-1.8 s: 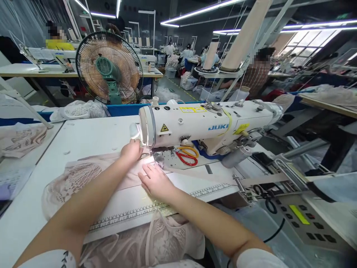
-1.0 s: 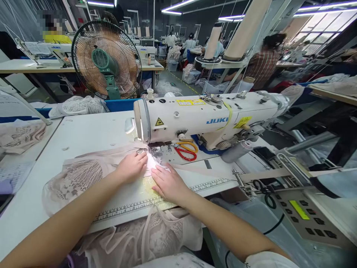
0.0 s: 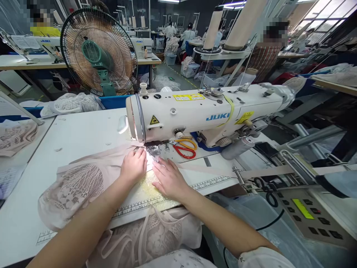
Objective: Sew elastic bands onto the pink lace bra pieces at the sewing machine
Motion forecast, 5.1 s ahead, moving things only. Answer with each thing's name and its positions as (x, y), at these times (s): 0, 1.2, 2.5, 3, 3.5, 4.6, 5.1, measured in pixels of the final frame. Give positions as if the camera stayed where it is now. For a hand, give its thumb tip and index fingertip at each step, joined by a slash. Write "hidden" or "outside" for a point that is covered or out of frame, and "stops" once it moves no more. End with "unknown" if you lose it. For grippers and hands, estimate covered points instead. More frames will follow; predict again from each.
pink lace bra piece: (86, 181) (88, 174) (96, 165) (100, 166) (95, 166) (93, 197) (3, 215)
red and yellow scissors: (182, 147) (182, 147) (183, 153) hidden hidden (120, 148) (121, 148)
left hand: (145, 158)/(146, 152) (142, 160)/(149, 159) (138, 152)/(140, 149) (139, 153)/(141, 146) (135, 155)/(139, 146) (53, 209)/(51, 196) unknown
right hand: (152, 182)/(152, 168) (155, 177)/(155, 172) (181, 154)/(184, 152) unknown

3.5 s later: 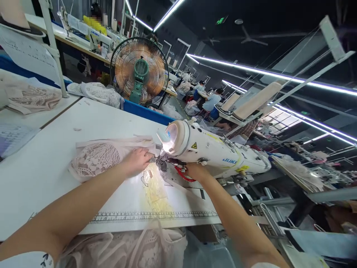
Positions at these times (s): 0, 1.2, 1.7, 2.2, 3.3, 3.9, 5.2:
pink lace bra piece: (106, 157) (96, 189) (21, 171) (88, 210) (142, 208) (133, 207) (132, 216)
red and yellow scissors: hidden (136, 150) (147, 152) (165, 211) (189, 195) (182, 196) (186, 206)
left hand: (148, 162)/(152, 156) (60, 185)/(57, 170) unknown

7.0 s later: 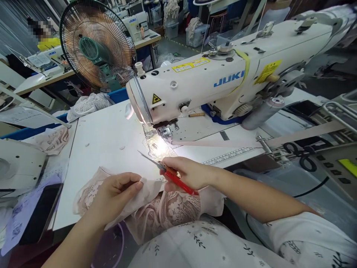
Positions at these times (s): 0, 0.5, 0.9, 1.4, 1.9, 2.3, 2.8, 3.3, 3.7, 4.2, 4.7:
pink lace bra piece: (126, 203) (118, 205) (118, 207) (121, 203) (122, 202) (119, 205) (117, 207) (109, 207) (110, 205) (113, 204) (114, 203)
red and yellow scissors: (166, 172) (180, 181) (179, 180) (177, 177) (177, 179) (163, 174) (155, 178) (174, 178) stops
left hand: (143, 183)/(144, 187) (145, 179)/(144, 190) (146, 178)/(144, 186) (146, 178)/(144, 186) (143, 177)/(141, 184) (132, 184)/(132, 182) (130, 187)/(129, 189) (138, 189)/(138, 191) (136, 188)/(137, 191) (135, 186)/(136, 189) (134, 185)/(134, 188)
right hand: (162, 192)/(172, 176) (179, 199)/(189, 181) (177, 196)/(190, 182) (173, 196)/(187, 181) (175, 189)/(189, 183) (152, 207)/(160, 178) (139, 201)/(154, 185) (173, 191)/(174, 177) (176, 186)/(180, 179) (173, 185)/(184, 180) (176, 188)/(183, 180)

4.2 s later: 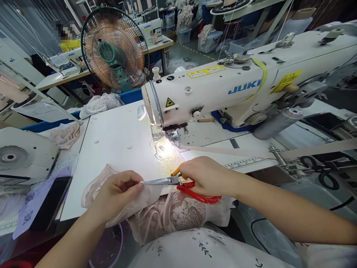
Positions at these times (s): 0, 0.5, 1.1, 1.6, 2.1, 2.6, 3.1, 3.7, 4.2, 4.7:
pink lace bra piece: (122, 199) (122, 198) (123, 198) (123, 198) (123, 197) (127, 201) (116, 188) (112, 204) stops
red and yellow scissors: (180, 182) (181, 182) (183, 182) (183, 183) (186, 181) (174, 166) (174, 175) (174, 185) (173, 181) (171, 183)
left hand: (144, 185)/(143, 187) (142, 183)/(142, 186) (144, 182)/(143, 185) (145, 184)/(143, 187) (146, 182)/(143, 185) (156, 170)/(151, 175) (146, 192)/(151, 184) (150, 202)/(142, 211) (150, 202)/(151, 194) (148, 196)/(148, 195)
right hand: (180, 188)/(191, 184) (183, 191)/(190, 184) (184, 189)/(194, 184) (184, 189)/(195, 187) (188, 193)/(196, 185) (158, 183)/(166, 170) (178, 182)/(181, 180) (180, 186)/(184, 189) (180, 186)/(181, 186) (180, 185)/(179, 187)

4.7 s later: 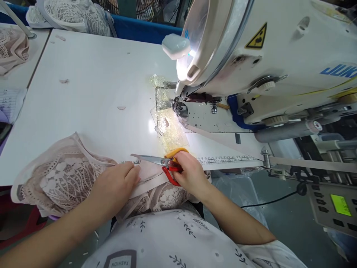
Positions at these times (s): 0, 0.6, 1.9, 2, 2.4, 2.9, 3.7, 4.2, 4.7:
pink lace bra piece: (81, 177) (78, 177) (109, 185) (110, 185) (109, 186) (112, 186) (112, 184) (110, 185) (115, 182)
red and yellow scissors: (167, 163) (165, 185) (166, 188) (166, 189) (168, 187) (170, 191) (173, 190) (172, 191) (169, 189)
left hand: (138, 174)/(136, 171) (134, 172)/(149, 164) (134, 186)/(144, 177) (136, 186)/(144, 177) (138, 186)/(146, 177) (136, 184)/(146, 177) (138, 186)/(146, 177) (138, 185)/(146, 177) (135, 183)/(146, 176)
right hand: (176, 167)/(178, 169) (178, 172)/(171, 179) unknown

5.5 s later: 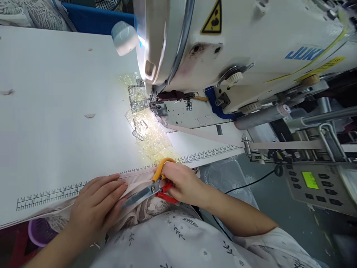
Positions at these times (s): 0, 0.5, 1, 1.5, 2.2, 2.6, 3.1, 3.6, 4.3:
pink lace bra piece: (89, 208) (89, 211) (91, 212) (93, 209) (132, 225) (140, 221) (141, 216) (142, 216) (137, 215)
red and yellow scissors: (156, 186) (152, 165) (156, 171) (151, 170) (173, 169) (181, 174) (179, 171) (169, 167) (172, 174)
left hand: (120, 196)/(128, 188) (122, 180)/(123, 177) (119, 183)/(121, 186) (122, 179)/(123, 177) (136, 182)/(124, 163) (147, 183)/(153, 182) (147, 178)/(150, 184) (147, 177)/(137, 174) (132, 172)/(126, 175)
right hand: (170, 182)/(166, 186) (164, 173)/(165, 172) (167, 180)/(169, 177) (165, 178)/(165, 177) (152, 188)/(166, 173) (165, 185)/(169, 176) (165, 180)/(167, 174) (160, 179)/(160, 169) (168, 183)/(167, 172)

